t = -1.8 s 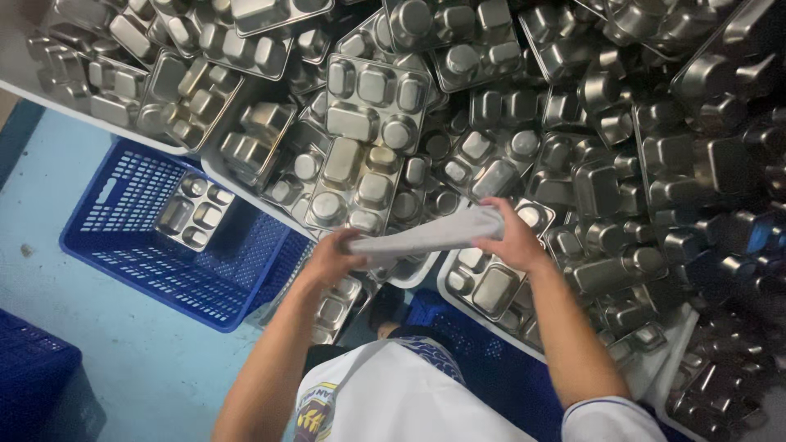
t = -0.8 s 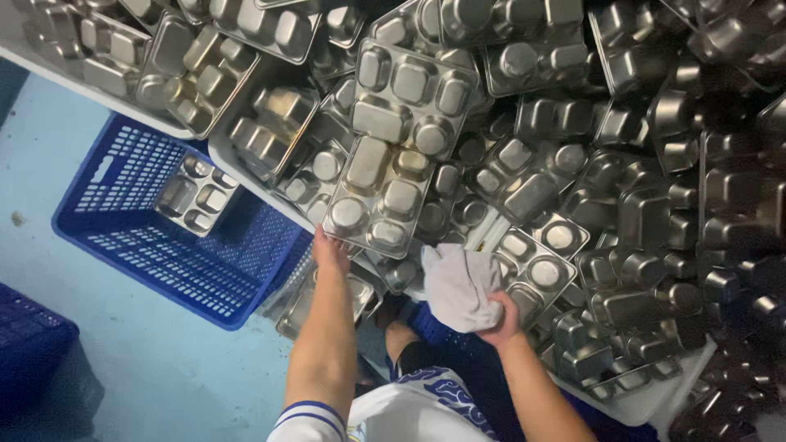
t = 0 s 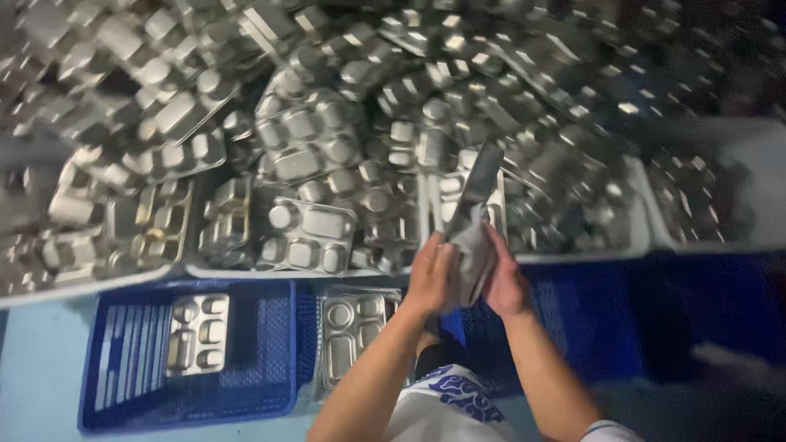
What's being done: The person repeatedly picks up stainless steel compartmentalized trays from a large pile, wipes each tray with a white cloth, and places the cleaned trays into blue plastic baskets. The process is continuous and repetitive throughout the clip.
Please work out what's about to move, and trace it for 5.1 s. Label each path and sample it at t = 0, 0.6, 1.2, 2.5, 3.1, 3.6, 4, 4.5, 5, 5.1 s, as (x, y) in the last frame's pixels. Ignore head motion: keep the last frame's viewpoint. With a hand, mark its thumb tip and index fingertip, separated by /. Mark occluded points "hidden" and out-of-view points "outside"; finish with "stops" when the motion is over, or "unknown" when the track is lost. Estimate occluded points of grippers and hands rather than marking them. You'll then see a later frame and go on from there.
white cloth: (470, 260) (598, 379) (592, 391) (676, 318) (555, 288) (565, 341) (500, 331) (482, 371) (512, 357) (493, 396)
steel compartment tray: (470, 196) outside (651, 336) outside (529, 359) (474, 350) (423, 357) (397, 343) (398, 333) (406, 329)
left hand: (444, 247)/(440, 238) (542, 393)/(575, 326) (563, 351)/(568, 307) outside/(672, 396) (486, 415)/(494, 353) (372, 374)/(384, 323) (374, 350)/(368, 307) (344, 324)/(342, 297) (361, 350)/(382, 335) (368, 346)/(386, 334)
right hand: (501, 266)/(490, 231) (543, 397)/(600, 387) (572, 410)/(612, 365) (686, 333)/(675, 289) (567, 300)/(552, 294) (532, 322)/(523, 305) (498, 320)/(495, 301) (463, 347)/(458, 329) (491, 336)/(502, 322) (477, 378)/(477, 348)

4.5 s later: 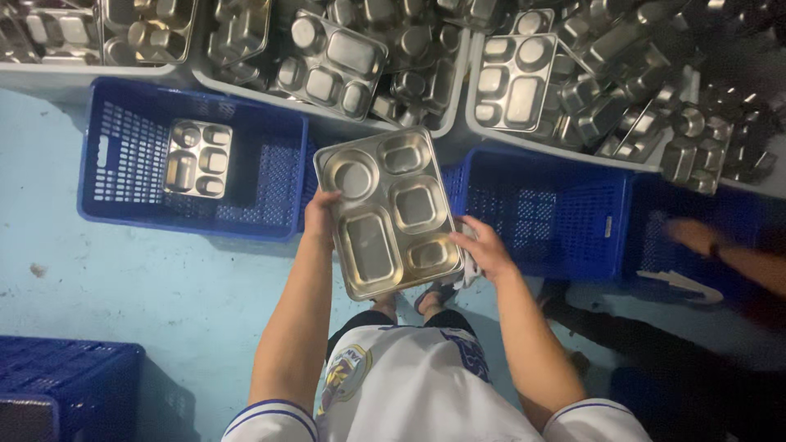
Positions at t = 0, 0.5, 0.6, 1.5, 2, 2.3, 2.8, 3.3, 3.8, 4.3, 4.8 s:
white cloth: (468, 264) (503, 243) (477, 272) (448, 258) (518, 222) (551, 245) (741, 209) (589, 201) (489, 229) (473, 262) (394, 300)
steel compartment tray: (388, 212) (393, 204) (401, 200) (453, 209) (494, 211) (526, 225) (516, 211) (543, 241) (488, 247) (401, 229) (351, 250)
left hand: (336, 194)/(338, 170) (350, 222)/(373, 216) (358, 219)/(378, 215) (404, 229)/(411, 204) (463, 252)/(466, 201) (480, 262)/(493, 212) (453, 240)/(485, 219) (498, 275)/(505, 230) (452, 264)/(458, 228) (368, 241)/(371, 219) (323, 258)/(322, 259)
right hand: (454, 239)/(452, 222) (487, 220)/(501, 209) (465, 253)/(470, 227) (435, 298)/(417, 275) (475, 257)/(518, 197) (534, 247)/(541, 221) outside (586, 218)/(581, 189) (479, 260)/(482, 215) (491, 247)/(489, 232) (401, 281)/(404, 269)

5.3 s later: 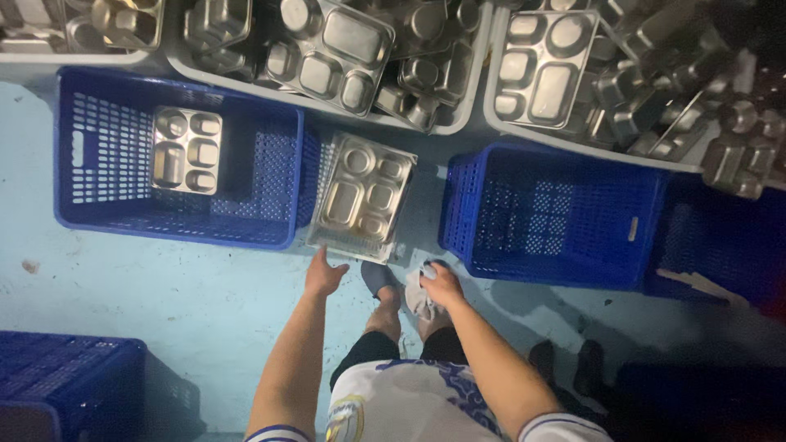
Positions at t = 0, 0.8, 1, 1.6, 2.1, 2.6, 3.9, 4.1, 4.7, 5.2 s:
white cloth: (424, 295) (439, 225) (458, 219) (429, 238) (393, 234) (401, 204) (420, 123) (429, 111) (371, 88) (555, 80)
steel compartment tray: (329, 54) (329, 54) (329, 54) (329, 54) (329, 54) (329, 54) (329, 54) (329, 54) (337, 100) (498, 71)
left hand: (348, 264)/(322, 239) (392, 223)/(392, 210) (380, 208)/(380, 185) (380, 241)/(392, 222) (337, 228)/(324, 202) (392, 241)/(381, 158) (469, 142)/(462, 120) (413, 126)/(391, 107) (388, 170)/(366, 162) (404, 118)/(389, 101)
right hand: (416, 276)/(431, 259) (475, 223)/(473, 216) (511, 228)/(509, 208) (509, 220)/(506, 212) (540, 210)/(538, 198) (478, 199)/(451, 204) (445, 120)/(434, 131) (436, 117)/(431, 120) (363, 93)/(375, 86) (546, 82)/(548, 65)

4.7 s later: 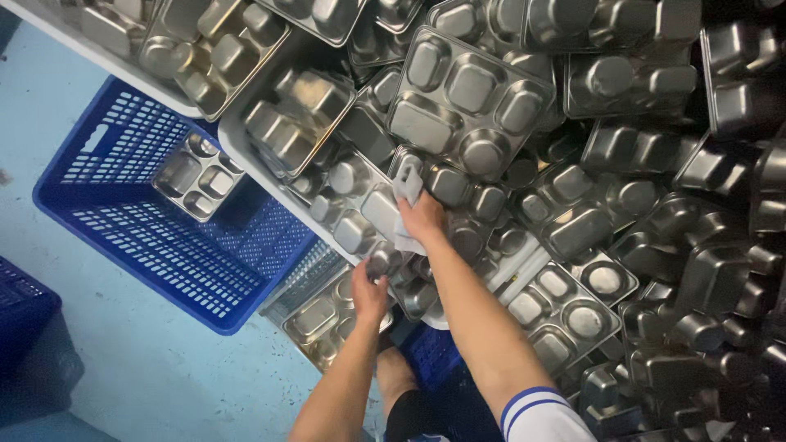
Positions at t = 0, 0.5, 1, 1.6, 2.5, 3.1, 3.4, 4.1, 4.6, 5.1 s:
white cloth: (409, 196) (590, 341) outside outside outside outside outside outside outside outside
steel compartment tray: (365, 211) (521, 358) outside outside outside outside outside outside outside outside
left hand: (384, 278)/(367, 259) (418, 284)/(413, 253) outside outside outside outside outside outside outside outside
right hand: (399, 200)/(415, 194) (581, 341)/(590, 317) outside outside outside outside outside outside outside outside

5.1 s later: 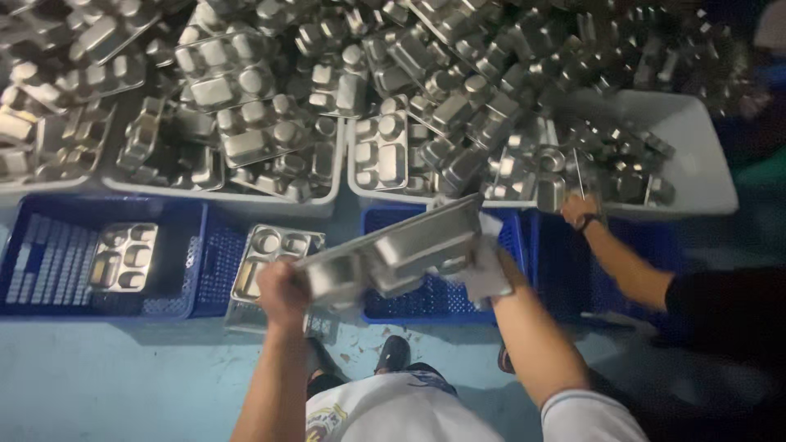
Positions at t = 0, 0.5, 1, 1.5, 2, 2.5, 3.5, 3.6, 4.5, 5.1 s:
white cloth: (486, 260) (394, 271) (349, 283) (332, 329) (328, 313) (316, 254) (322, 169) (315, 151) (349, 142) (409, 143)
steel compartment tray: (387, 252) (321, 248) (287, 267) (300, 291) (267, 244) stops
steel compartment tray: (224, 69) (224, 69) (224, 69) (224, 69) (224, 69) (224, 69) (224, 69) (224, 69) (266, 72) (303, 45)
left hand: (294, 257)/(299, 272) (242, 245)/(254, 223) (222, 283)/(257, 276) (252, 316)/(261, 307) (260, 315)/(247, 300) (306, 238)/(312, 237) (269, 184)/(257, 181) (261, 178)/(248, 175) (272, 143)/(246, 119) (331, 142)/(320, 112)
right hand: (417, 243)/(410, 224) (374, 253)/(378, 222) (335, 251)/(349, 240) (329, 309)/(343, 298) (329, 296)/(336, 288) (370, 232)/(372, 235) (316, 163)/(316, 168) (310, 152)/(308, 155) (345, 127)/(347, 129) (418, 140)/(415, 143)

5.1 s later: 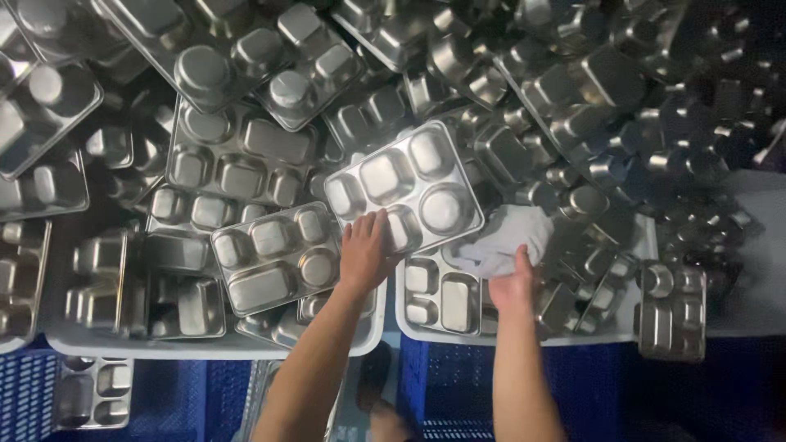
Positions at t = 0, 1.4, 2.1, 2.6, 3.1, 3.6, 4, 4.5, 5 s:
white cloth: (504, 241) outside outside outside outside outside outside (555, 429) outside
steel compartment tray: (403, 190) outside outside outside outside outside outside outside outside
left hand: (399, 261)/(383, 212) outside outside outside outside outside outside outside outside
right hand: (524, 246)/(511, 236) outside outside outside outside outside outside (583, 419)/(577, 383) outside/(573, 408)

